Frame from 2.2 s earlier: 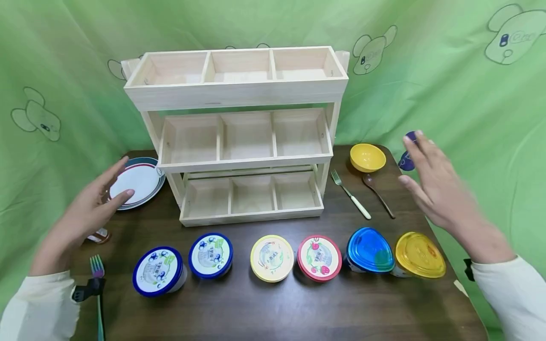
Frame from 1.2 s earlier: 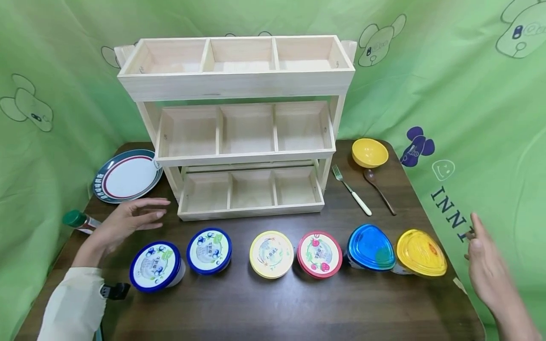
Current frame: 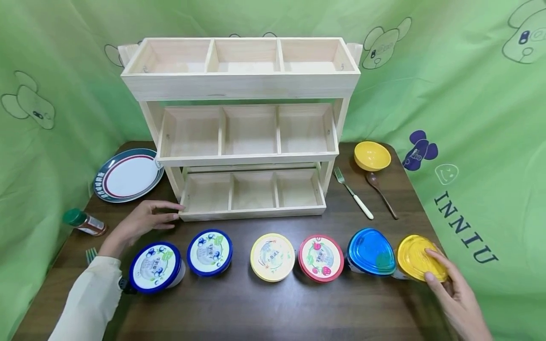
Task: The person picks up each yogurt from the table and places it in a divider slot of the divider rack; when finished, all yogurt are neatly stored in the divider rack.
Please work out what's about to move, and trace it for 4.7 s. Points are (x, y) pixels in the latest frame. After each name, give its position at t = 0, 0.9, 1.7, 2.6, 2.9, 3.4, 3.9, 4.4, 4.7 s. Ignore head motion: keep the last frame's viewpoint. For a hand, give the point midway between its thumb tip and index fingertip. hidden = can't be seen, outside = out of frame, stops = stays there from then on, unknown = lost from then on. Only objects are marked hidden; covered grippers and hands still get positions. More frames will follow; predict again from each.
yogurt cup with yellow triangular lid: (421, 260) (422, 260) (436, 249) (447, 211) (444, 199) (433, 176) (411, 158) (369, 146) (357, 142)
right hand: (433, 262) (432, 265) (451, 258) (465, 220) (461, 208) (450, 186) (428, 169) (385, 154) (371, 146)

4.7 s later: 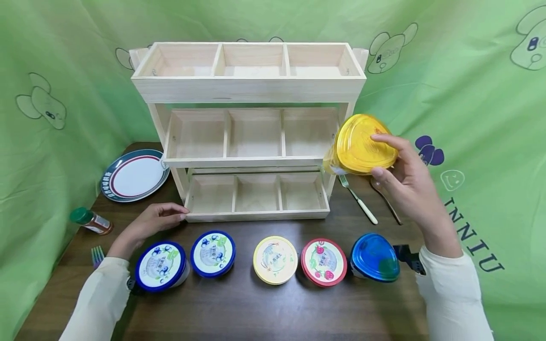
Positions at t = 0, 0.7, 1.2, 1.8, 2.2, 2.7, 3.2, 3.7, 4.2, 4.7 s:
yogurt cup with yellow triangular lid: (362, 146) (338, 125) (333, 124) (329, 130) (327, 132) (318, 131) stops
right hand: (376, 151) (356, 126) (350, 125) (341, 133) (339, 137) (332, 136) (342, 134) (403, 139) (436, 175) (434, 207)

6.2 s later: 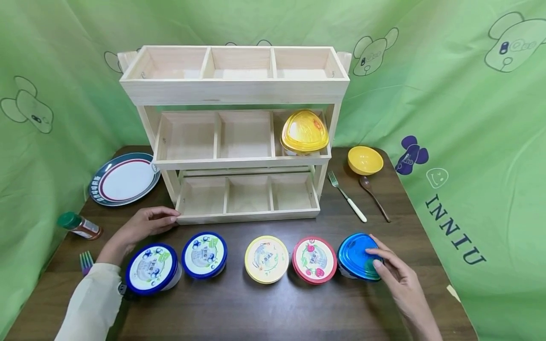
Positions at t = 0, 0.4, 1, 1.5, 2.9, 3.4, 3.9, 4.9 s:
yogurt cup with blue triangular lid: (360, 257) (360, 257) (367, 252) (383, 235) (392, 188) (376, 169) (368, 154) (303, 140)
right hand: (377, 258) (377, 255) (386, 248) (404, 234) (422, 188) (407, 169) (398, 153) (331, 140)

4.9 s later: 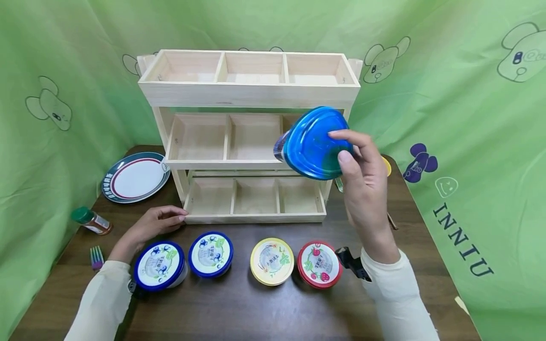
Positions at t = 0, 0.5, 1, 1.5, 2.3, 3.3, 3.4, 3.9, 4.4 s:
yogurt cup with blue triangular lid: (314, 143) (286, 138) (262, 133) (254, 134) (251, 136) stops
right hand: (341, 144) (306, 137) (277, 131) (265, 131) (264, 131) (357, 157) (364, 165) (391, 189) (382, 227)

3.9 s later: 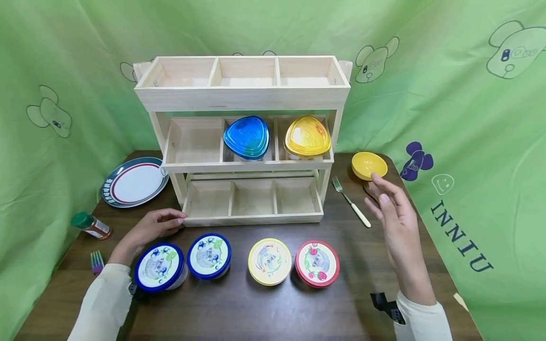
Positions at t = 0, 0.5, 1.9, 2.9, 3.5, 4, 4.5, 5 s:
strawberry yogurt cup with red-rimmed lid: (317, 263) (317, 263) (314, 262) (341, 246) (353, 232) (363, 215) (357, 198) (359, 183)
right hand: (384, 186) (377, 225) (326, 266) (355, 249) (369, 233) (380, 216) (376, 197) (380, 182)

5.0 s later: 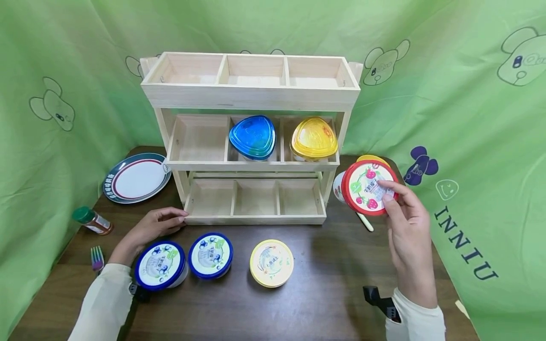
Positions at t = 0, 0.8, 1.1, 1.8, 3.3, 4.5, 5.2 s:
strawberry yogurt cup with red-rimmed lid: (369, 188) (356, 160) (349, 156) (312, 141) (201, 134) (191, 139) (199, 140)
right hand: (387, 187) (377, 159) (370, 154) (329, 140) (215, 132) (199, 140) (195, 151)

